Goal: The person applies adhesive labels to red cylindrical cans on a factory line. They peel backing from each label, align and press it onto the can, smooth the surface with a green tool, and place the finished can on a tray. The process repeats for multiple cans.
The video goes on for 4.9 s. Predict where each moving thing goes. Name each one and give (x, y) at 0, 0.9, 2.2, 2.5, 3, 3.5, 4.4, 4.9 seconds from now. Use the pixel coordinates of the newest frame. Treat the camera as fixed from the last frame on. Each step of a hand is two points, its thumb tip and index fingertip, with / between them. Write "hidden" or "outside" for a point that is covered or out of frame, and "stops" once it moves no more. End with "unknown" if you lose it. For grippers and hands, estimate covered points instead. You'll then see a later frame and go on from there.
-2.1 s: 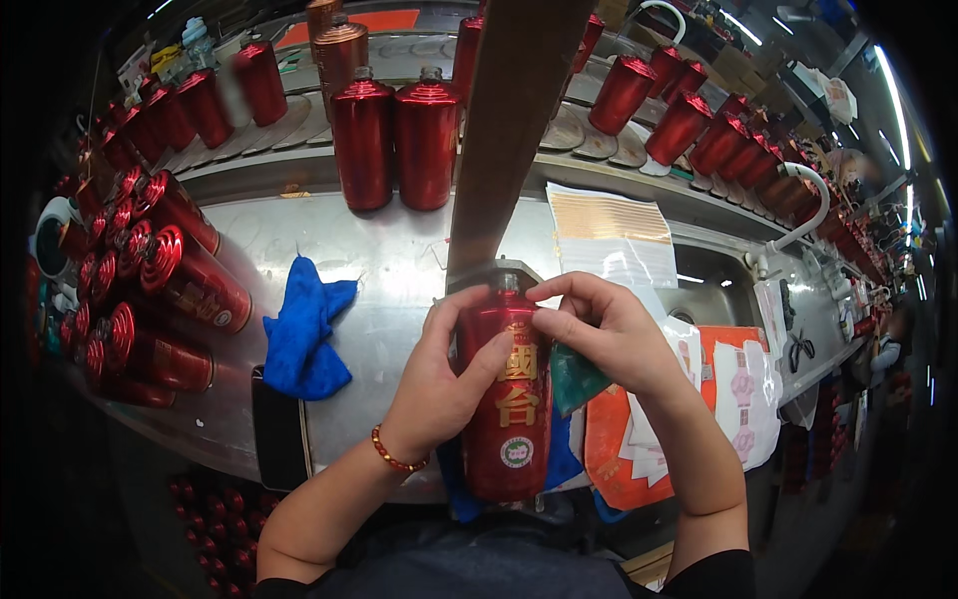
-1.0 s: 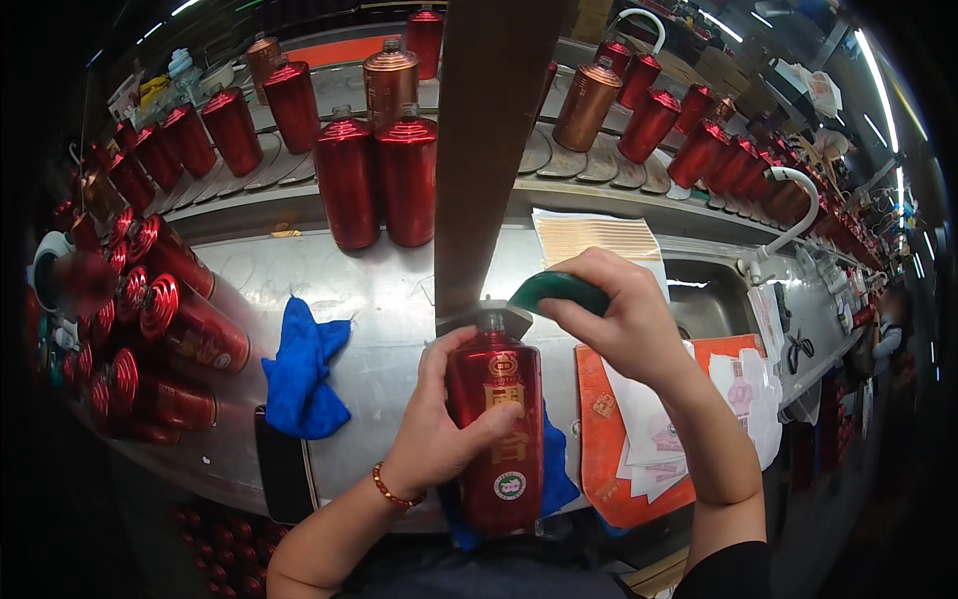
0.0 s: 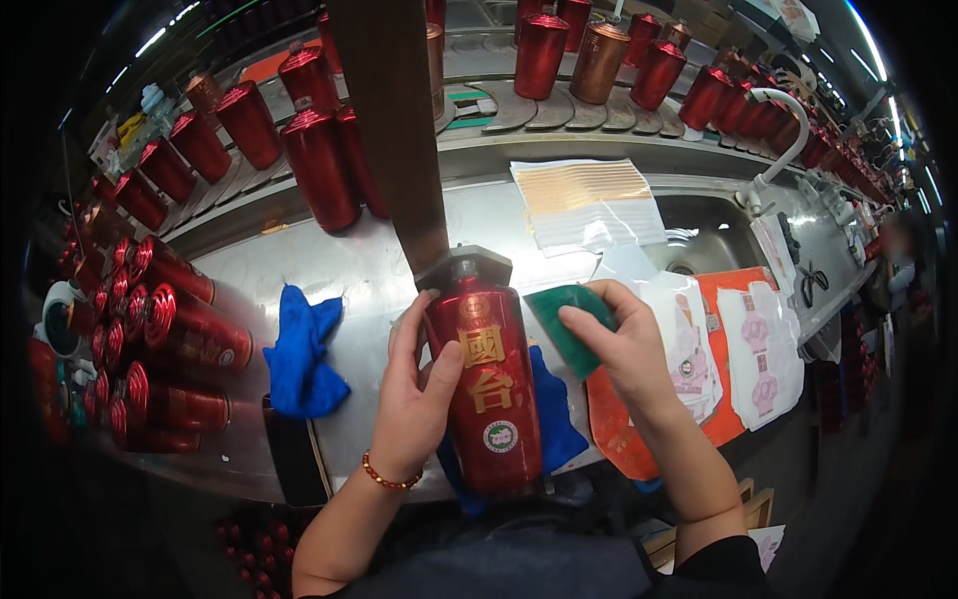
red bottle with gold lettering: (485, 382) (488, 377) (485, 375) (489, 371) (482, 366) (483, 372) (446, 376) (447, 373)
green plastic scraper: (569, 322) (549, 397) (502, 511) (533, 501) (542, 260) (482, 448) (517, 417) (520, 413)
left hand: (454, 345)/(429, 300) (494, 495)/(432, 349) (520, 460)/(437, 360) (512, 465)/(432, 357) (499, 464)/(430, 358) (490, 468)/(429, 364) (434, 374)/(392, 314) (430, 380)/(392, 318)
right hand: (561, 314)/(559, 301) (579, 408)/(548, 399) (545, 500)/(491, 490) (568, 487)/(525, 467) (539, 266)/(535, 248) (507, 451)/(464, 465) (463, 380)/(498, 354) (477, 366)/(498, 353)

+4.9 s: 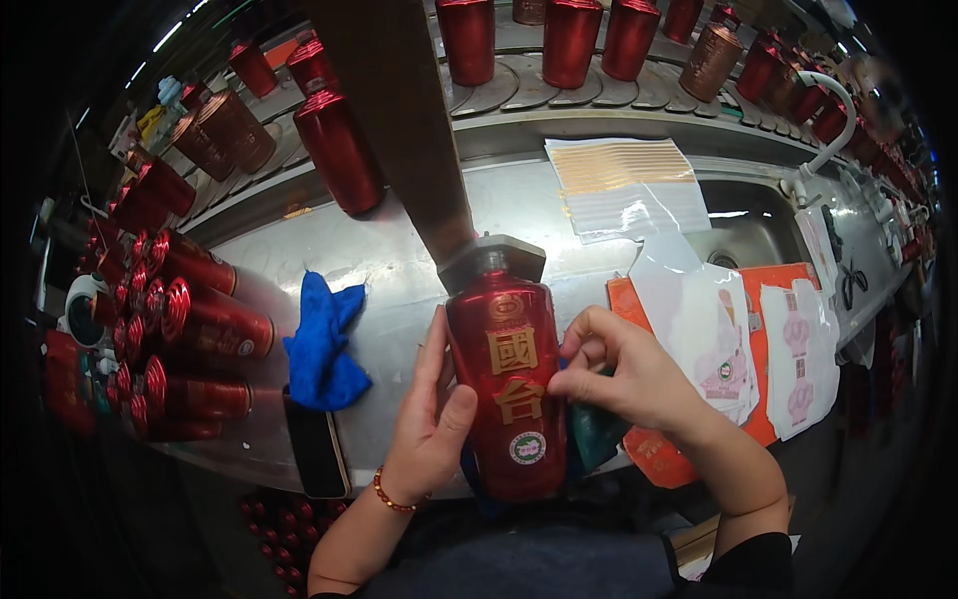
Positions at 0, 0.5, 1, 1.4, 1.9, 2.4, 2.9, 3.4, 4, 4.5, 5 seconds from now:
red bottle with gold lettering: (507, 382) (504, 387) (494, 386) (481, 385) (478, 389) (476, 384) (471, 385) (456, 380) (387, 366) stops
green plastic scraper: (591, 431) (567, 281) (579, 281) (536, 278) (469, 359) (506, 392) (520, 371) (489, 312) (447, 539) (492, 418) (610, 418)
blue wiping cloth: (325, 344) (325, 344) (325, 344) (325, 344) (325, 344) (325, 344) (325, 344) (325, 344) (298, 325) (293, 307) (451, 421)
left hand: (488, 393)/(438, 309) (496, 394)/(446, 308) (488, 349)/(441, 283) (449, 383)/(416, 304) (512, 506)/(428, 381) (502, 474)/(428, 362) (494, 476)/(438, 359) (487, 477)/(405, 357) (331, 366)/(279, 303) (270, 301)/(273, 286) (458, 495)/(476, 466)
right hand: (547, 376)/(567, 357) (559, 305)/(557, 270) (568, 300)/(569, 264) (519, 312)/(505, 276) (503, 360)/(471, 336) (495, 412)/(502, 378) (517, 386)/(517, 361) (483, 332)/(483, 309) (476, 542)/(438, 539) (486, 416)/(497, 402) (615, 413)/(620, 399)

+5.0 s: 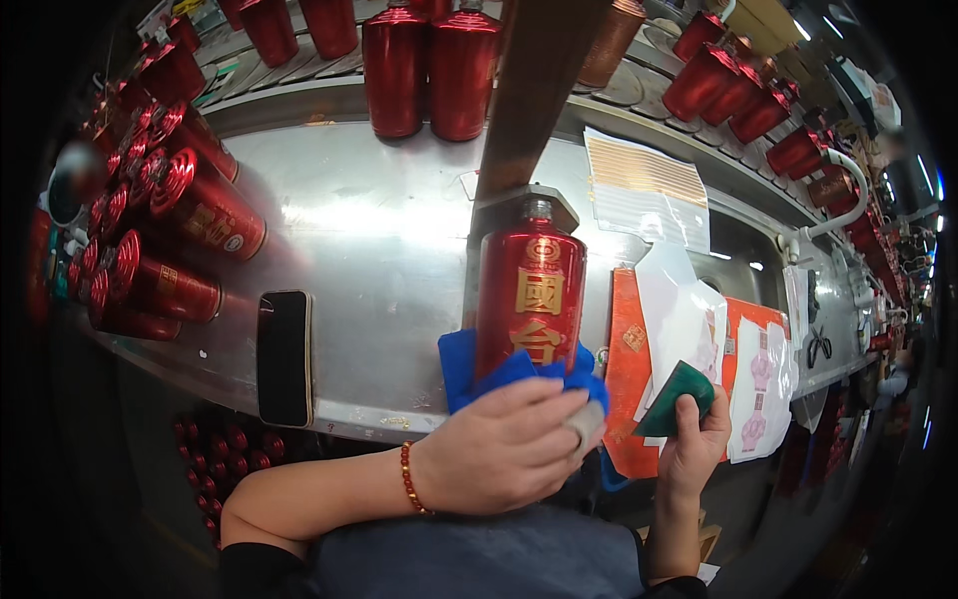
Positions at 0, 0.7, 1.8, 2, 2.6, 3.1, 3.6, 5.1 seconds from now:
red bottle with gold lettering: (528, 322) (528, 322) (501, 319) (495, 317) (487, 328) (487, 328) (485, 329) (469, 325)
green plastic scraper: (675, 401) (659, 391) (539, 385) (538, 375) (504, 347) (518, 291) (497, 295) (521, 220)
blue wiping cloth: (539, 386) (396, 292) (335, 275) stops
left hand: (564, 463)/(594, 434) (404, 334)/(372, 267) (496, 429)/(448, 301) (488, 423)/(441, 298) (479, 424)/(434, 306) (479, 422)/(435, 307) (476, 419)/(431, 307) (458, 392)/(439, 310)
right hand: (681, 398)/(684, 387) (656, 393)/(673, 375) (557, 429)/(519, 397) (553, 420)/(517, 383) (540, 381)/(502, 333) (543, 330)/(505, 288) (522, 287)/(501, 256) (508, 231)/(512, 215)

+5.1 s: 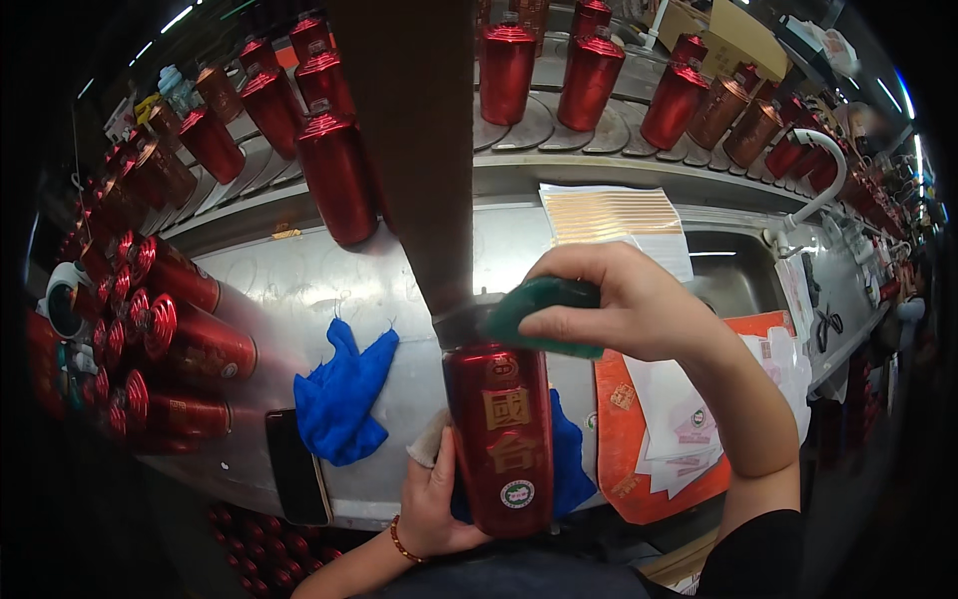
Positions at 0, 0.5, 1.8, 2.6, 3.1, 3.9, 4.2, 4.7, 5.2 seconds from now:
red bottle with gold lettering: (501, 430) (495, 429) (483, 421) (504, 427) (504, 427) (504, 427) (499, 436) (496, 433) (492, 428)
green plastic scraper: (543, 314) (572, 304) (583, 376) (593, 518) (621, 490) (531, 444) (574, 396) (626, 325) (821, 407)
blue wiping cloth: (343, 395) (343, 395) (343, 395) (405, 384) (448, 428) (345, 383) stops
left hand: (504, 500)/(467, 423) (482, 491)/(452, 425) (495, 526)/(429, 414) (420, 399)/(430, 367) (536, 507)/(551, 486) (449, 482)/(413, 418) (502, 488)/(451, 396) (526, 542)/(475, 443) (497, 520)/(417, 433)
right hand: (532, 330)/(531, 308) (553, 341)/(547, 312) (576, 383)/(574, 369) (592, 525)/(591, 507) (603, 501)/(619, 478) (572, 429)/(547, 410) (579, 419)/(566, 397) (613, 356)/(618, 330) (827, 366)/(811, 389)

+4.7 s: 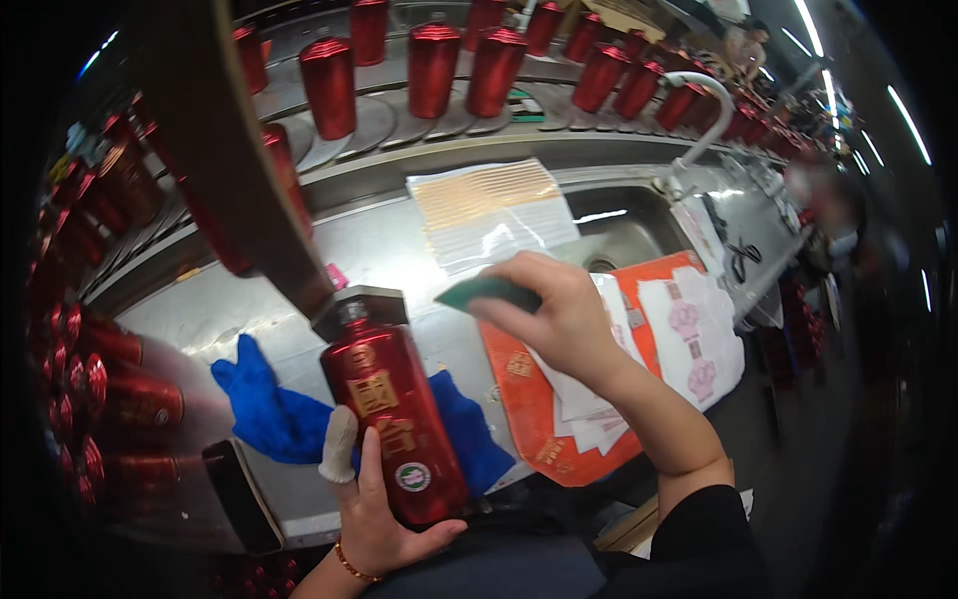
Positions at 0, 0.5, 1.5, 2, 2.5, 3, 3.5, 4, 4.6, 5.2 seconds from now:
red bottle with gold lettering: (392, 422) (387, 418) (384, 412) (399, 416) (403, 418) (387, 416) (392, 412) (386, 409) (375, 409) (370, 406)
green plastic scraper: (486, 295) (751, 335) (677, 279) (660, 328) (512, 511) (457, 451) (502, 506) (488, 488) (477, 486) (479, 486)
clear label with gold square emblem: (689, 329) (689, 329) (673, 298) (612, 339) (346, 545) (346, 456) (361, 436) (357, 435) (353, 424) (360, 416)
left hand: (460, 525)/(372, 434) (424, 508)/(320, 433) (427, 509)/(329, 441) (459, 502)/(338, 421) (454, 498)/(339, 415) (408, 470)/(327, 389) (419, 491)/(343, 388) (362, 390)/(330, 344) (335, 397)/(325, 352) (339, 439)/(341, 390)
right hand: (480, 326)/(480, 302) (746, 295)/(735, 321) (648, 272)/(644, 265) (630, 288)/(632, 281) (445, 464)/(440, 447) (402, 386)/(399, 373) (434, 478)/(430, 352) (424, 451)/(420, 365) (416, 445)/(411, 367) (413, 447)/(406, 368)

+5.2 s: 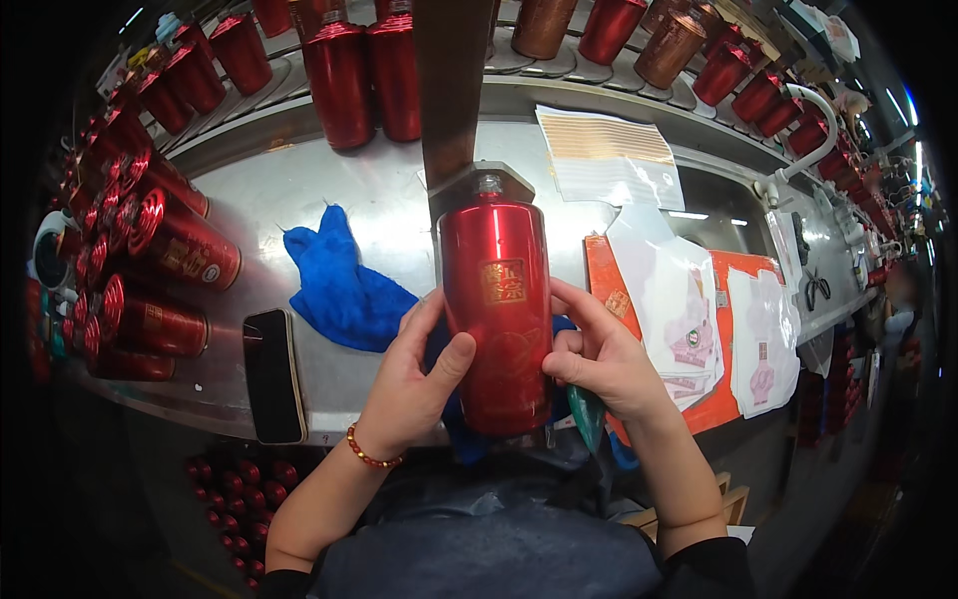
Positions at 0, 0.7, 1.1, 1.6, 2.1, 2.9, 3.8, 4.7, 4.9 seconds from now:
green plastic scraper: (587, 415) (587, 413) (584, 416) (579, 414) (612, 268) (552, 284) (607, 309) (546, 465) (565, 406)
left hand: (466, 339)/(461, 289) (459, 346)/(459, 290) (474, 355)/(462, 296) (484, 377)/(458, 300) (507, 381)/(462, 290) (512, 380)/(466, 287) (481, 354)/(466, 294) (503, 426)/(451, 289) (501, 425)/(452, 290)
right hand: (541, 362)/(540, 282) (541, 363)/(534, 284) (537, 361)/(530, 287) (535, 363)/(531, 287) (622, 248)/(601, 213) (556, 278)/(561, 248) (614, 313)/(613, 278) (571, 483)/(551, 464) (563, 416)/(573, 385)

